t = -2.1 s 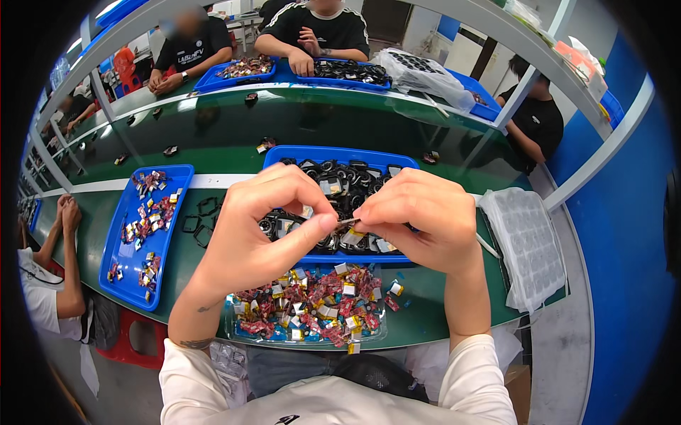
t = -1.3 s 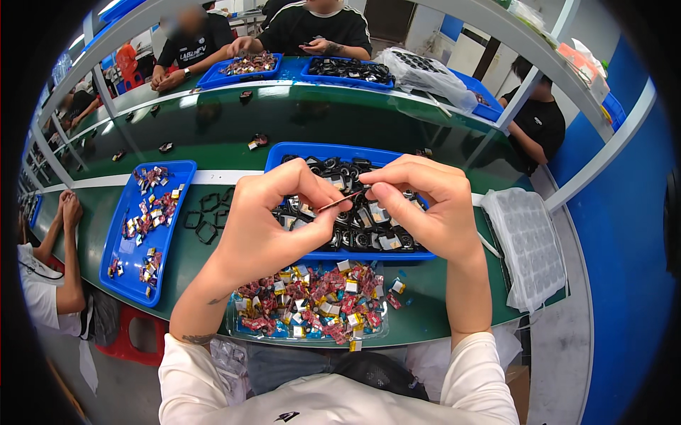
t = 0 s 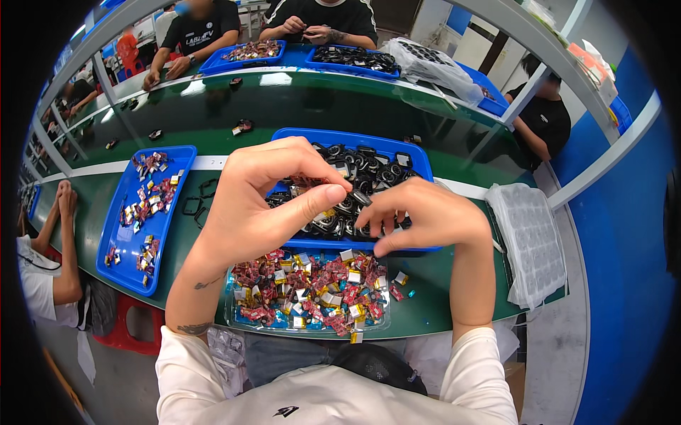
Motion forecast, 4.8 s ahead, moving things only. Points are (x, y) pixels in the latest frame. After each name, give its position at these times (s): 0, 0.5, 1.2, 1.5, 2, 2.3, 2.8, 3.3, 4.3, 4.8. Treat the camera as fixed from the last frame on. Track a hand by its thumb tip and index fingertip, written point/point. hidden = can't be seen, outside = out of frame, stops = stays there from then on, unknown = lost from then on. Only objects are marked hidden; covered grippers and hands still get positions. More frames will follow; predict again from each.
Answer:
red circuit board with battery: (325, 191) (304, 187) (311, 188) (310, 189) (328, 184) (354, 170) (357, 173) (343, 198) (463, 161) (438, 152)
black smartwatch case: hidden (360, 184) (354, 184) (352, 187) (352, 168) (366, 164) (368, 174) (353, 187) (464, 157) (441, 152)
left hand: (337, 194)/(338, 188) (335, 191)/(329, 192) (330, 179)/(330, 178) (330, 179)/(328, 180) (336, 176)/(340, 167) (340, 182)/(332, 179) (347, 183)/(343, 183) (338, 188)/(334, 182) (278, 123)/(278, 90) (301, 139)/(300, 128)
right hand: (378, 253)/(370, 234) (364, 183)/(367, 174) (349, 192)/(336, 167) (350, 187)/(335, 167) (363, 167)/(350, 150) (373, 157)/(365, 143) (365, 174)/(369, 156) (369, 195)/(358, 183) (468, 168)/(473, 159) (372, 256)/(368, 247)

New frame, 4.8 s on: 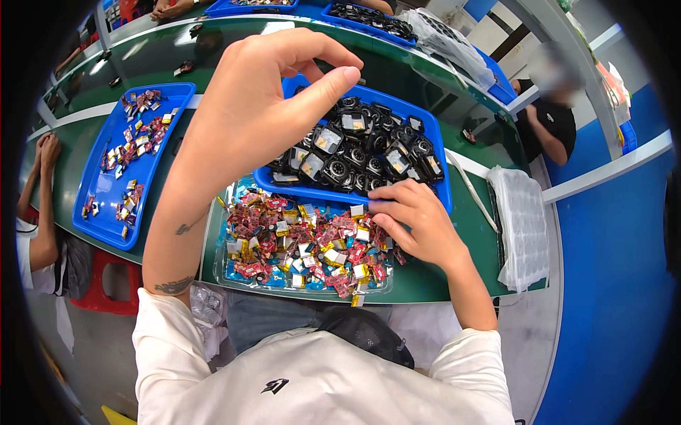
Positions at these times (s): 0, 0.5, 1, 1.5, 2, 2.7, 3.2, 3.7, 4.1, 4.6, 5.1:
red circuit board with battery: hidden (348, 222) (391, 143) (391, 147) (379, 139) (362, 142) (356, 123) (347, 122) (308, 211) (325, 296) (319, 292)
black smartwatch case: hidden hidden hidden hidden hidden hidden hidden hidden (367, 176) (357, 268) (349, 283)
left hand: (354, 74)/(348, 63) (368, 117)/(370, 104) (381, 143)/(384, 131) (381, 148)/(380, 131) (374, 155)/(366, 136) (380, 154)/(377, 147) (381, 134)/(377, 130) (379, 133)/(375, 131) (337, 219)/(334, 216) (343, 298)/(340, 298) (336, 289)/(335, 285)
right hand: (383, 216)/(378, 206) (359, 226)/(358, 215) (396, 152)/(402, 137) (402, 153)/(406, 137) (412, 135)/(403, 124) (411, 147)/(400, 156) (370, 193)/(357, 165) (340, 182)/(339, 161) (354, 188)/(369, 174) (358, 284)/(364, 268) (350, 290)/(350, 266)

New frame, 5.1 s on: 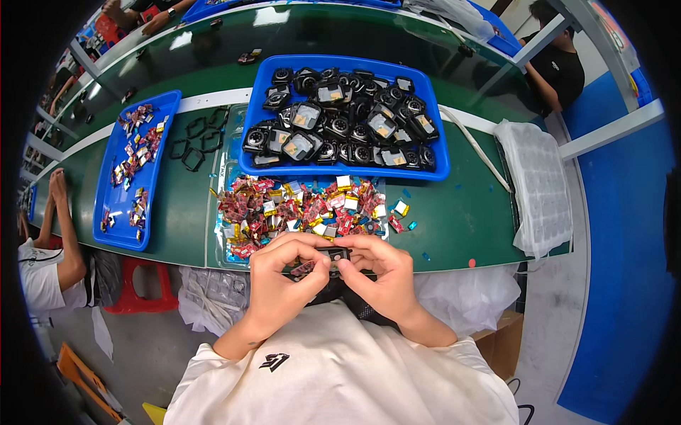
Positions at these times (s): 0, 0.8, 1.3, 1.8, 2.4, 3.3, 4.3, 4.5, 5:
red circuit board with battery: (306, 268) (299, 262) (307, 262) (333, 251) (343, 255) (350, 273) (466, 90) (452, 89) (452, 89)
black smartwatch case: (336, 256) (331, 254) (331, 253) (350, 247) (355, 249) (359, 265) (474, 93) (456, 89) (456, 89)
left hand: (324, 263)/(322, 259) (324, 258)/(325, 256) (330, 259)/(329, 255) (330, 262)/(327, 254) (340, 271)/(339, 267) (343, 281)/(340, 273) (323, 273)/(331, 263) (324, 268)/(334, 260) (343, 274)/(349, 263)
right hand: (339, 264)/(336, 240) (342, 261)/(339, 239) (346, 258)/(345, 242) (365, 246)/(365, 233) (356, 252)/(361, 236) (361, 287)/(359, 278) (472, 97)/(478, 93) (450, 146)/(448, 140) (413, 232)/(413, 223)

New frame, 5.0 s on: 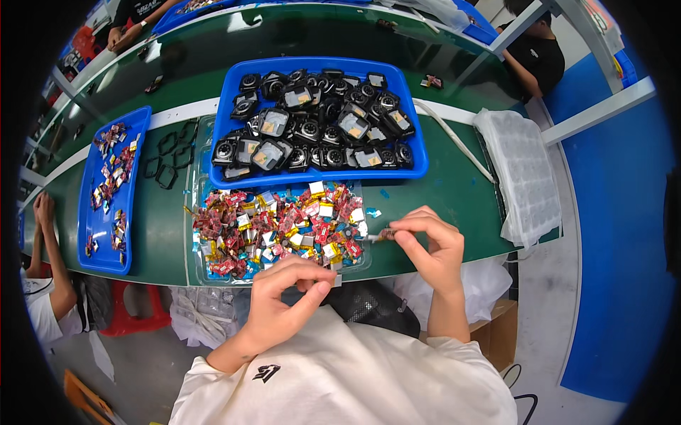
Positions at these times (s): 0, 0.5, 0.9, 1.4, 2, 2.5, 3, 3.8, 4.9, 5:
red circuit board with battery: (385, 235) (336, 272) (333, 277) (326, 285) (311, 285) (303, 281) (303, 284) (305, 285) (293, 266) (293, 265)
left hand: (325, 284)/(330, 272) (321, 275)/(324, 262) (322, 273)/(318, 269) (327, 288)/(320, 272) (323, 283)/(322, 283) (315, 276)/(316, 275) (322, 282)/(322, 278) (324, 287)/(323, 281) (321, 256)/(321, 252) (321, 255)/(322, 251)
right hand: (395, 233)/(394, 225) (349, 271)/(349, 264) (340, 277)/(338, 265) (348, 270)/(342, 261) (351, 275)/(349, 263) (365, 246)/(368, 241) (341, 280)/(335, 281) (377, 171)/(382, 168) (337, 254)/(331, 227) (336, 255)/(330, 229)

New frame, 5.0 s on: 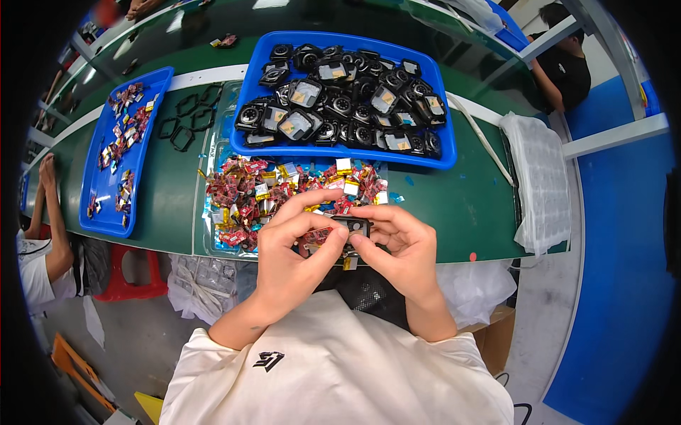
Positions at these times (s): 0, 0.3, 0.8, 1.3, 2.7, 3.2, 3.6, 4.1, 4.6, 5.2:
red circuit board with battery: (313, 241) (310, 243) (315, 248) (336, 237) (372, 210) (469, 76) (455, 73) stops
black smartwatch case: (352, 227) (348, 232) (346, 236) (357, 234) (390, 215) (476, 80) (458, 74) stops
red circuit board with battery: hidden hidden hidden hidden hidden hidden hidden (371, 190) (360, 193) (345, 205)
left hand: (340, 235)/(341, 231) (337, 233)/(337, 229) (338, 236)/(337, 230) (338, 244)/(335, 234) (331, 244)/(334, 222) (299, 240)/(304, 215) (291, 250)/(280, 192) (292, 255)/(283, 204) (315, 251)/(317, 227) (319, 220)/(316, 216)
right hand: (355, 237)/(353, 208) (353, 239)/(351, 213) (353, 236)/(352, 217) (362, 231)/(365, 213) (405, 223)/(395, 200) (467, 77)/(474, 76) (445, 119)/(443, 113) (384, 192)/(389, 181) (368, 196)/(371, 186) (365, 203)/(373, 187)

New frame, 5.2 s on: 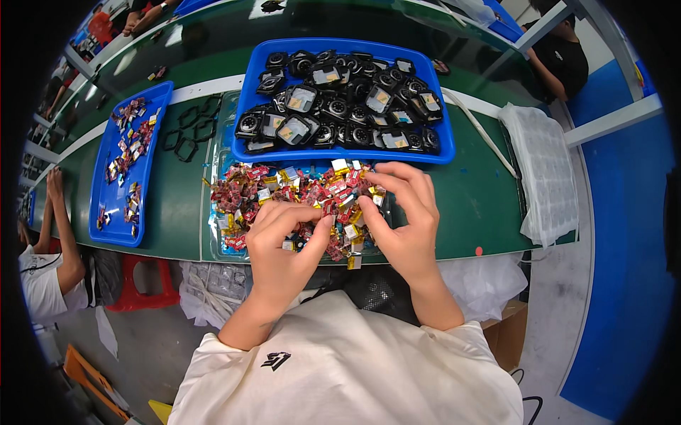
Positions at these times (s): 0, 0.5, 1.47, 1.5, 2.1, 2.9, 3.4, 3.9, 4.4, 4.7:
red circuit board with battery: (346, 205) (342, 222) (339, 232) (339, 235) (348, 249) (327, 260) (332, 261) (326, 260) (329, 271) (331, 274)
left hand: (321, 220)/(317, 217) (337, 236)/(334, 230) (335, 242)/(335, 232) (334, 241)/(336, 228) (343, 253)/(340, 244) (344, 260)/(342, 258) (351, 265)/(350, 259) (339, 263)/(337, 259) (347, 275)/(344, 273) (351, 278)/(349, 274)
right hand: (366, 202)/(371, 185) (354, 225)/(359, 220) (357, 238)/(367, 218) (353, 248)/(365, 225) (352, 254)/(364, 244) (371, 244)/(369, 247) (360, 242)/(358, 250) (401, 169)/(409, 167) (395, 144)/(412, 136) (398, 143)/(412, 133)

